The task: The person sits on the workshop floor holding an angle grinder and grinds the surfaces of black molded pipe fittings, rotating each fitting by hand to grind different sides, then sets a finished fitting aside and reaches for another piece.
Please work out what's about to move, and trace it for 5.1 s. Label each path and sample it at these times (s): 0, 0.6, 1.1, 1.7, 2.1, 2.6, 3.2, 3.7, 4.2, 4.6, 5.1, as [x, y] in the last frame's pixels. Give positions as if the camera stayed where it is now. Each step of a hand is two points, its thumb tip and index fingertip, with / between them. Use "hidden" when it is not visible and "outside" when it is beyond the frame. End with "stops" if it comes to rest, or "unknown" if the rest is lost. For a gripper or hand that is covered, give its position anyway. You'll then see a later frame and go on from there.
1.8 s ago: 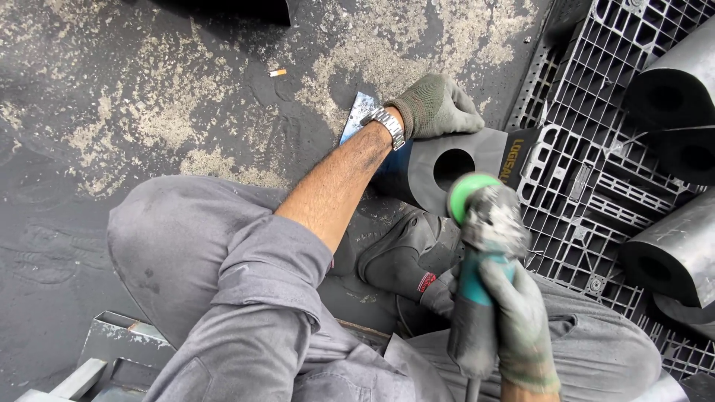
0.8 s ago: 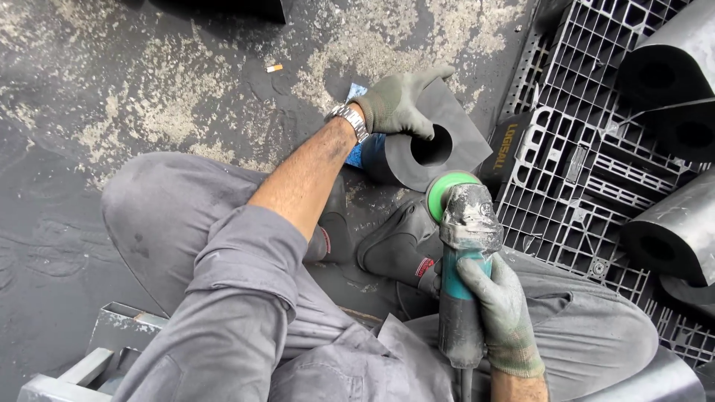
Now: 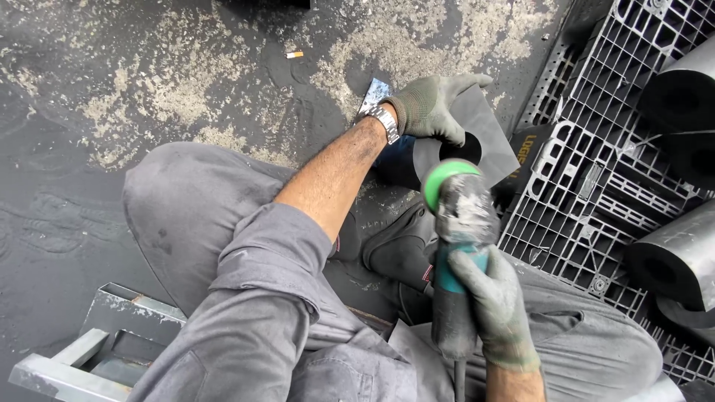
teal angle grinder with green disc: [460, 252] [476, 254] [494, 252] [516, 250] [516, 249] [546, 249] [516, 271] [519, 273] [504, 264] [501, 261] [495, 257]
left hand: [459, 148]/[490, 77] [462, 147]/[491, 77] [460, 144]/[490, 75] [459, 147]/[490, 81] [447, 142]/[495, 94] [464, 137]/[484, 91] [454, 134]/[483, 98] [453, 137]/[484, 99] [457, 134]/[481, 97] [471, 111]/[477, 96] [467, 92]/[474, 98]
right hand: [465, 255]/[457, 246] [481, 254]/[470, 247] [495, 249]/[481, 243] [519, 244]/[498, 237] [513, 244]/[493, 237] [556, 241]/[530, 237] [526, 262]/[501, 259] [518, 268]/[501, 259] [503, 257]/[488, 253] [501, 251]/[484, 249] [497, 245]/[485, 238]

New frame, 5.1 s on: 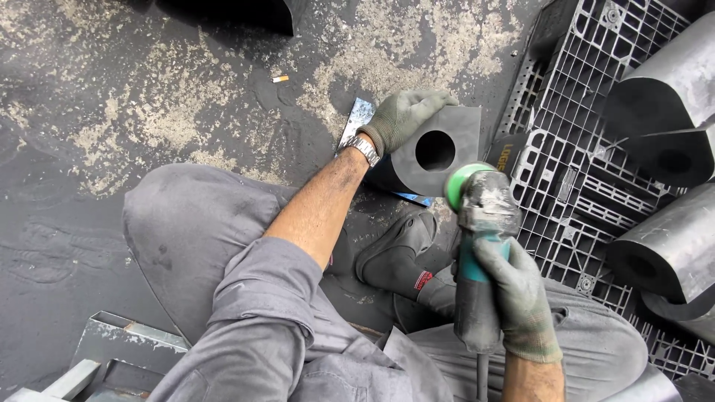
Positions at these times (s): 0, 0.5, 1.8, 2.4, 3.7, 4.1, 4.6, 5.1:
teal angle grinder with green disc: [480, 251] [473, 247] [500, 269] [509, 244] [475, 248] [472, 240] [496, 240] [542, 229]
left hand: [445, 100]/[453, 105] [418, 80]/[448, 104] [431, 143]/[464, 114] [437, 144]/[467, 112] [453, 120]/[464, 113] stops
right hand: [482, 240]/[471, 235] [475, 233]/[459, 235] [501, 264]/[485, 263] [503, 243]/[489, 237] [471, 246]/[460, 237] [474, 234]/[462, 224] [501, 229]/[486, 222] [555, 219]/[534, 213]

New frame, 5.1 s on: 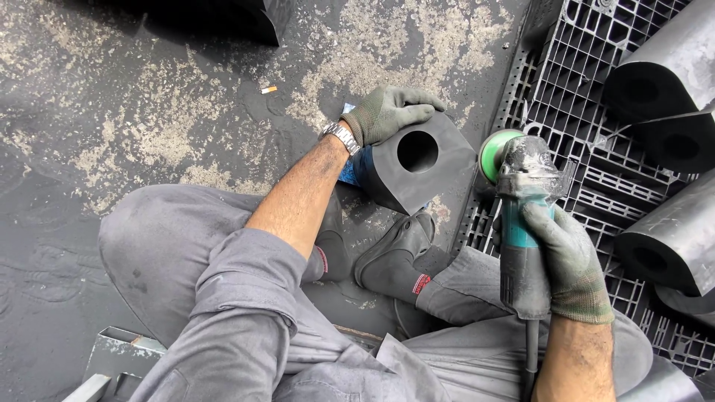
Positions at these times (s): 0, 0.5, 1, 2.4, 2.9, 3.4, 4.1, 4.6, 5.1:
teal angle grinder with green disc: [524, 219] [503, 221] [537, 224] [508, 302] [470, 288] [363, 191] [349, 167] [352, 168] [411, 172]
black D-shaped molded fitting: [413, 157] [411, 156] [412, 155] [404, 173] [394, 168] [395, 168] [395, 168] [397, 169] [386, 157]
left hand: [431, 113]/[441, 110] [429, 111]/[439, 107] [431, 106]/[440, 106] [390, 130]/[350, 145] [352, 154]/[340, 154] [351, 169]/[339, 159] [331, 162]/[335, 153] [343, 164]/[335, 154] [355, 159]/[336, 150]
right hand: [535, 208]/[517, 204] [497, 214]/[483, 214] [552, 215]/[526, 205] [527, 291]/[500, 281] [474, 275]/[455, 274] [352, 184]/[357, 185] [337, 154]/[337, 155] [345, 155]/[346, 158] [412, 152]/[405, 159]

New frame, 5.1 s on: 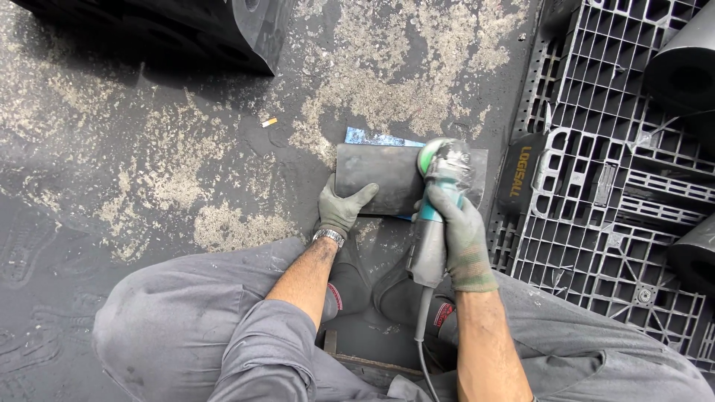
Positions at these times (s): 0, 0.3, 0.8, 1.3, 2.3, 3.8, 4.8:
teal angle grinder with green disc: [437, 208] [405, 210] [432, 210] [579, 228] [620, 360] [571, 355] [383, 299]
black D-shaped molded fitting: [409, 179] [407, 180] [408, 181] [410, 179] [398, 182] [423, 172] [431, 178]
left hand: [375, 187]/[355, 174] [373, 187]/[353, 175] [373, 188]/[353, 174] [373, 185]/[353, 170] [326, 170]/[353, 174] [353, 165]/[356, 164] [378, 163]/[365, 176]
right hand: [436, 188]/[429, 192] [398, 198]/[396, 199] [433, 192]/[428, 193] [612, 213]/[584, 199] [632, 349]/[609, 337] [577, 349]/[554, 330] [374, 296]/[377, 288]

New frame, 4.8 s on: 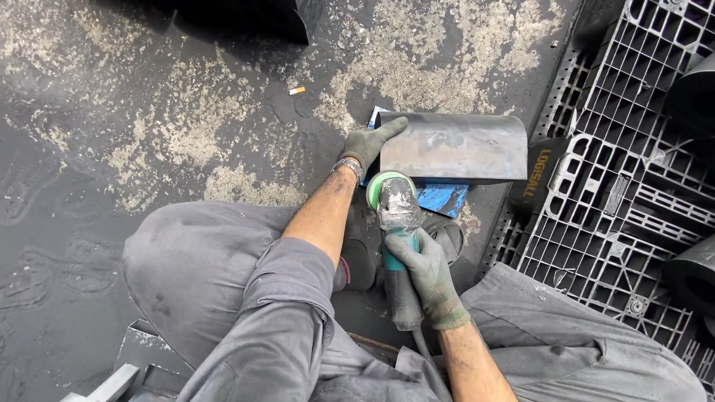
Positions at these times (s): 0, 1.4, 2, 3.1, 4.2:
teal angle grinder with green disc: [399, 246] [464, 237] [490, 235] outside [705, 322]
left hand: [404, 125]/[385, 142] [399, 120]/[384, 133] [400, 121]/[385, 134] [524, 191]/[534, 160] [470, 195]/[488, 161]
right hand: [392, 240]/[392, 238] [469, 223]/[455, 224] [506, 221]/[486, 220] outside outside/[674, 299]

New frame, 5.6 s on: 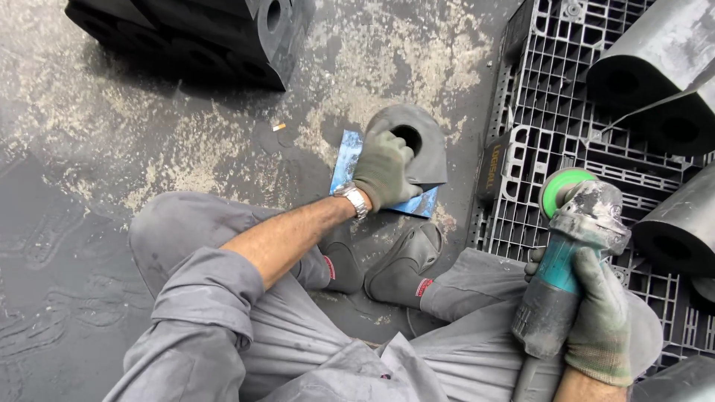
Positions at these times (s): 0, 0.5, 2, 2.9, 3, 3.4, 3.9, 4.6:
teal angle grinder with green disc: [564, 262] [523, 269] [436, 247] [451, 247] [462, 249] [435, 238] [426, 238] [444, 236]
black D-shaped molded fitting: [402, 154] [404, 157] [413, 154] stops
left hand: [422, 190]/[404, 160] [412, 140]/[407, 121] [397, 120]/[408, 112] stops
right hand: [587, 253]/[555, 244] [540, 260]/[509, 248] [441, 230]/[431, 236] [456, 228]/[446, 238] [468, 228]/[455, 239] [437, 219]/[431, 227] [426, 222]/[422, 227] [438, 212]/[431, 227]

